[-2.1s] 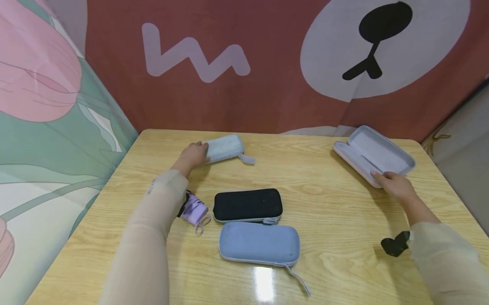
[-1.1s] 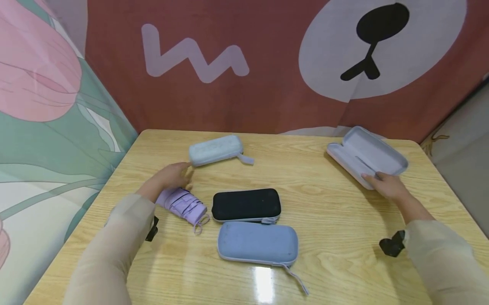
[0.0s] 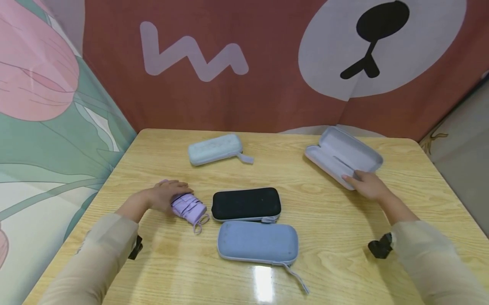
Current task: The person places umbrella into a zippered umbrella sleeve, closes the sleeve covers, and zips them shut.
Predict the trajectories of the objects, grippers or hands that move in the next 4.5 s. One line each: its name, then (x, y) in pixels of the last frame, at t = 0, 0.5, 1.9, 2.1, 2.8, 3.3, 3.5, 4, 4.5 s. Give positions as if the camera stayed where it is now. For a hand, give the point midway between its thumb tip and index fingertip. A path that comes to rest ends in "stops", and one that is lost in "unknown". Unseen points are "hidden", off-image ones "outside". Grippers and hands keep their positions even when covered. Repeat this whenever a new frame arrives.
purple folded umbrella: (181, 202) (181, 202) (198, 173) (203, 170) (226, 164) (245, 160) (252, 161) (260, 160) (267, 165)
pink zippered umbrella case: (343, 158) (333, 158) (311, 160) (309, 161) (298, 162) (295, 163) stops
left hand: (186, 205) (185, 203) (202, 176) (208, 173) (230, 166) (248, 162) (256, 163) (264, 162) (271, 164)
right hand: (353, 173) (342, 173) (324, 174) unknown

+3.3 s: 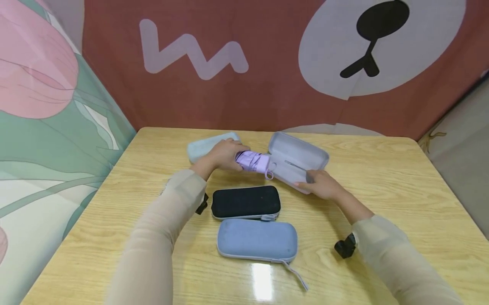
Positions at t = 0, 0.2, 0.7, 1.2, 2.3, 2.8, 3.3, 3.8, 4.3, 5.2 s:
purple folded umbrella: (245, 158) (252, 160) (260, 159) (267, 163) (269, 169) (274, 170) (281, 174) stops
pink zippered umbrella case: (295, 162) (294, 162) (292, 163) (292, 163) (289, 166) stops
left hand: (248, 161) (256, 161) (264, 160) (271, 163) (275, 172) (280, 174) (286, 177) (288, 176) (289, 175) (265, 158)
right hand: (305, 176) (304, 177) (302, 178) (303, 181) (322, 160) (321, 161) (322, 160) (321, 158) stops

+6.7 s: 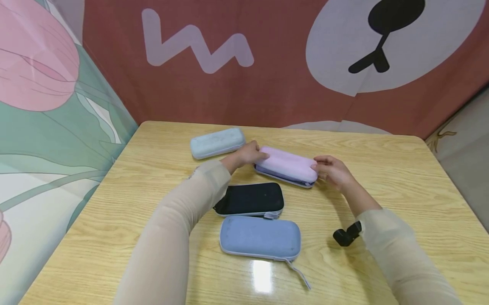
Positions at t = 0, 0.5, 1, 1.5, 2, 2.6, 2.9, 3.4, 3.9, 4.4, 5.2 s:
pink zippered umbrella case: (287, 166) (286, 168) (285, 171) (286, 173) (286, 175) (286, 176) (286, 176) (285, 175) (284, 174) (276, 168) (274, 164)
left hand: (264, 155) (266, 158) (274, 162) (275, 161) (275, 162) (275, 164) (275, 165) (275, 164) (273, 163) (265, 163) (263, 164)
right hand: (315, 162) (312, 167) (309, 170) (296, 161) (293, 164) (291, 164) (293, 164) (297, 165) (301, 167) (308, 168) (309, 168)

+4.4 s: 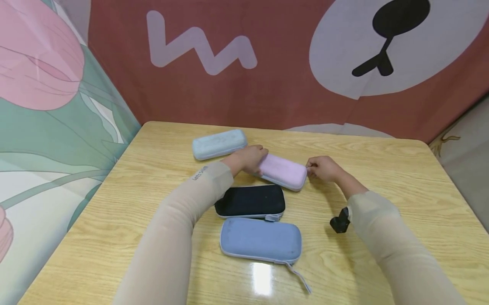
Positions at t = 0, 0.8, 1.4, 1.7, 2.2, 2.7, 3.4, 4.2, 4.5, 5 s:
pink zippered umbrella case: (278, 170) (276, 166) (275, 162) (274, 162) (275, 162) stops
left hand: (267, 165) (265, 166) (265, 168) (265, 170) (263, 169) (266, 169) (268, 170) (272, 170) (276, 169) (282, 170)
right hand: (310, 171) (311, 170) (308, 176) (304, 177) (305, 170) (303, 162) (296, 167) (287, 175) (286, 175) (294, 173)

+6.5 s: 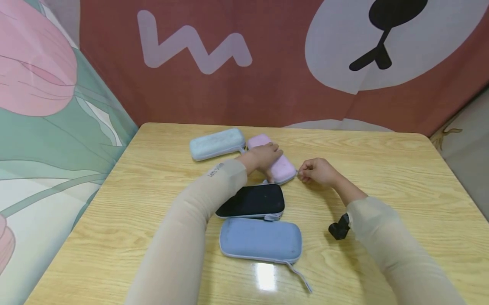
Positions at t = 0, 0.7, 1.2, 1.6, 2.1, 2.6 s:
pink zippered umbrella case: (272, 159) (277, 167) stops
right hand: (302, 174) (310, 171) (312, 178) (308, 187) (299, 193) (298, 181)

